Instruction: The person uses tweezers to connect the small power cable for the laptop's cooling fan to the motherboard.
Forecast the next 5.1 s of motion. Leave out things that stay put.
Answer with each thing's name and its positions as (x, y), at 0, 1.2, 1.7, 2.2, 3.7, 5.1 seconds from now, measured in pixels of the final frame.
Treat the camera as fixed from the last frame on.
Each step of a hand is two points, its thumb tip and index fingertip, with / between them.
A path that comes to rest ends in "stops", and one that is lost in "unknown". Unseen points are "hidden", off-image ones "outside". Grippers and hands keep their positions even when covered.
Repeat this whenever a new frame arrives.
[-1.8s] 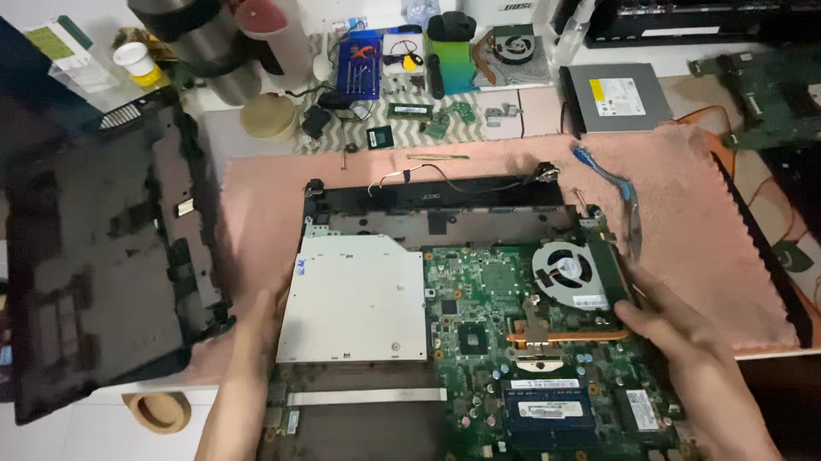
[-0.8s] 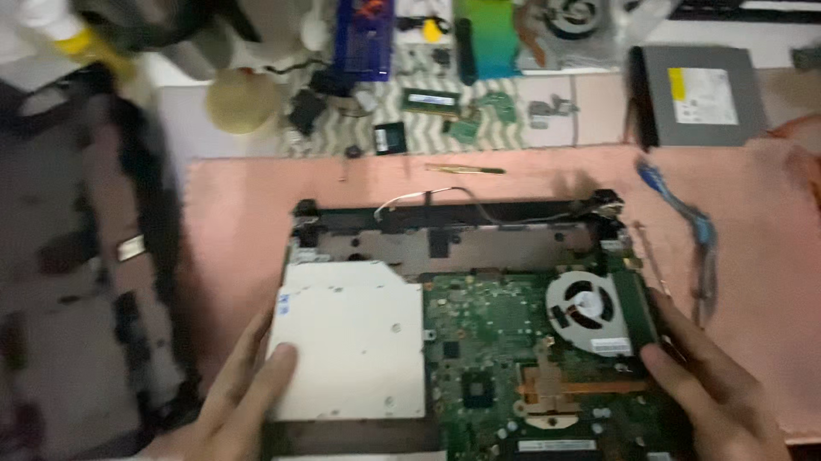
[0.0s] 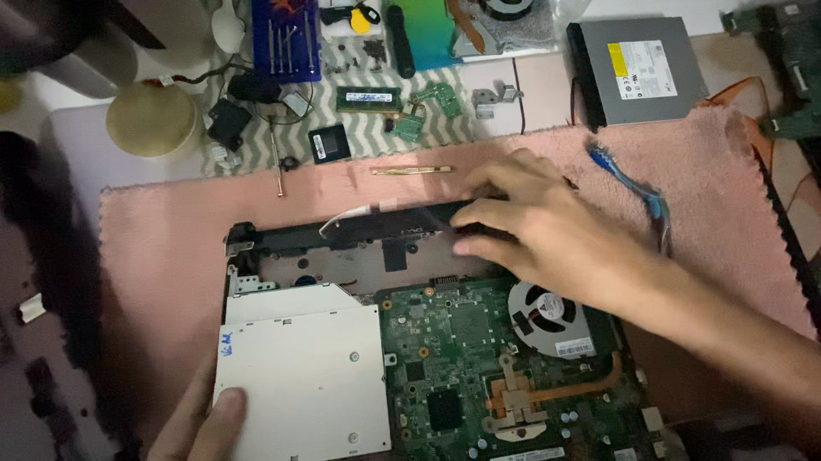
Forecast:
open laptop with exposed motherboard: (430, 375) (433, 371) (432, 370) hidden (426, 394) (409, 399)
long thin black antenna cable: (423, 215) (668, 175) (674, 113) (633, 125) (563, 148) (563, 148)
left hand: (240, 421)/(237, 354) (233, 399)/(241, 340) (234, 401)/(239, 341) unknown
right hand: (463, 260)/(457, 230) (604, 252)/(595, 239) (715, 87)/(684, 108) (700, 111)/(716, 123) (600, 363)/(591, 315) (603, 417)/(621, 369)

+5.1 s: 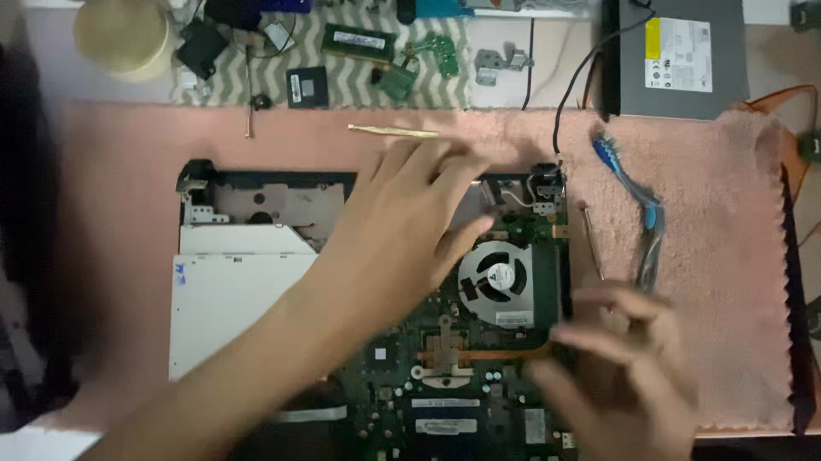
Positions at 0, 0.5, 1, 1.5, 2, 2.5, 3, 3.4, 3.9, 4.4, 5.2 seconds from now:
long thin black antenna cable: (575, 74) (575, 74) (575, 74) (575, 74) (575, 74) hidden hidden hidden (558, 56) (545, 49) (491, 58)
short display cable with flat black connector: (491, 193) (481, 201) (485, 177) (485, 171) (486, 165) (486, 158) (512, 163) (544, 170) (574, 163) (595, 157) (611, 150)
left hand: (485, 228)/(479, 170) (468, 185)/(436, 210) (398, 210)/(462, 166) (511, 178)/(506, 187) (520, 231)/(531, 199) (503, 173)/(500, 167) (512, 150)/(512, 164) (551, 157)/(542, 170) (531, 169)/(507, 181) (491, 166)/(500, 168) (504, 206)/(493, 204)
right hand: (533, 369)/(559, 330) (498, 417)/(537, 314) (499, 423)/(516, 326) (601, 380)/(588, 327) (552, 212)/(535, 165) (562, 163)/(557, 164) (539, 138)/(537, 136) (577, 183)/(564, 127) (572, 189)/(554, 143) (577, 165)/(582, 140) (579, 156)/(590, 146)

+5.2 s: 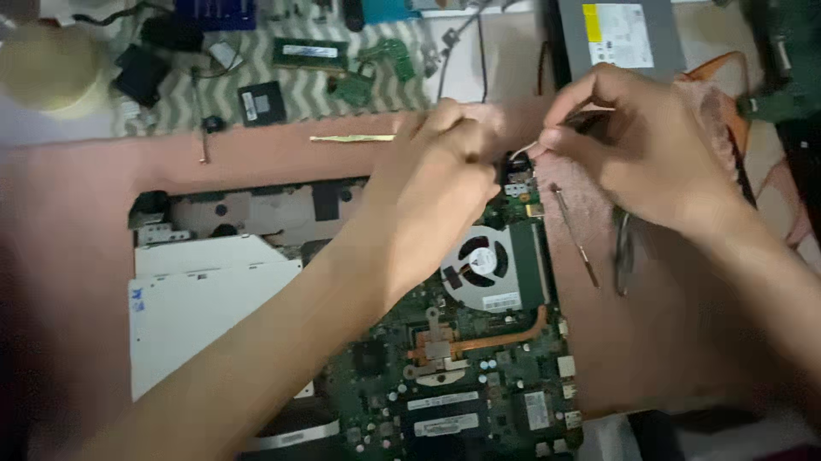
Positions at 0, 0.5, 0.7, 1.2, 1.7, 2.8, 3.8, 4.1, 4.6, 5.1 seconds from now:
long thin black antenna cable: (446, 58) (427, 65) (442, 68) (463, 69) (447, 68) (489, 81) (458, 65) (462, 62) (461, 62) (454, 58)
short display cable with flat black connector: (571, 128) (588, 129) (597, 140) hidden hidden hidden hidden hidden hidden hidden
left hand: (478, 199)/(466, 199) (482, 171)/(487, 178) (494, 177)/(500, 169) (526, 176)/(506, 192) (454, 188)/(469, 214) outside outside outside outside outside
right hand: (542, 142)/(551, 132) (551, 143)/(558, 136) (561, 150)/(561, 141) (582, 158)/(565, 153) (578, 150)/(561, 151) (569, 152)/(560, 149) stops

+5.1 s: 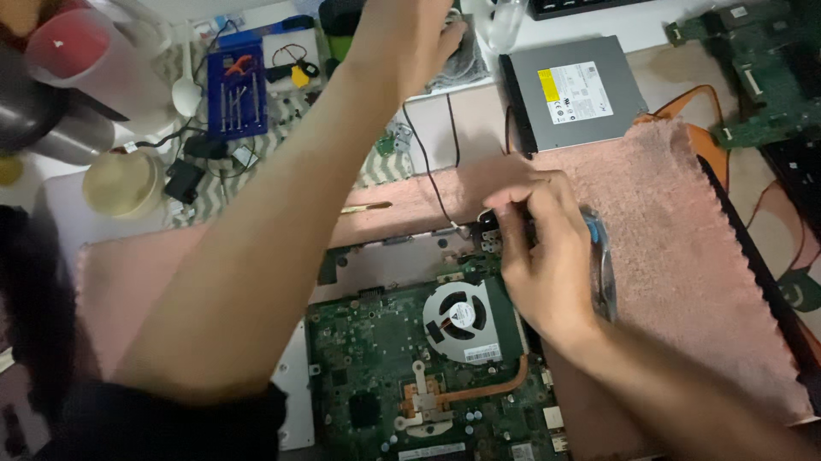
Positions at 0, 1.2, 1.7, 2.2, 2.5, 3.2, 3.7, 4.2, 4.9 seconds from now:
long thin black antenna cable: (417, 136) hidden hidden (571, 289) (558, 281) (549, 270) (544, 265) (518, 302) (441, 359)
short display cable with flat black connector: hidden (517, 250) (517, 250) (517, 250) (517, 250) (399, 219) hidden hidden (408, 263)
left hand: (378, 49)/(460, 7) outside outside (368, 267)/(432, 245) (447, 256)/(504, 236) (431, 228)/(430, 232) (415, 263)/(405, 257) (444, 230)/(407, 220) (460, 247)/(484, 226)
right hand: (504, 214)/(495, 210) (479, 366)/(473, 314) (535, 383)/(522, 363) (626, 309)/(619, 293) (617, 305)/(616, 291) unknown

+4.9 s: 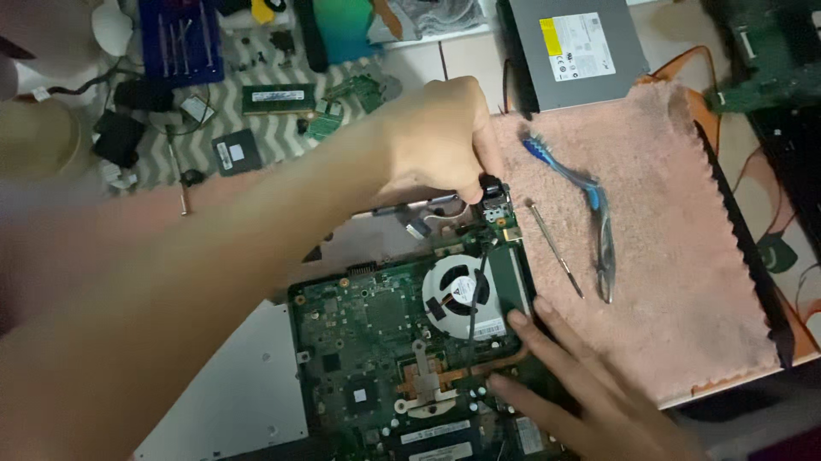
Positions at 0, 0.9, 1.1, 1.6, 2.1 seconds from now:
left hand: (473, 207)/(498, 183) (476, 211)/(495, 184) (477, 211)/(492, 181) (512, 210)/(481, 197) (498, 218)/(488, 195)
right hand: outside/(482, 381) (562, 228)/(563, 224) (511, 198)/(514, 189) (500, 205)/(513, 209) (495, 212)/(515, 220)

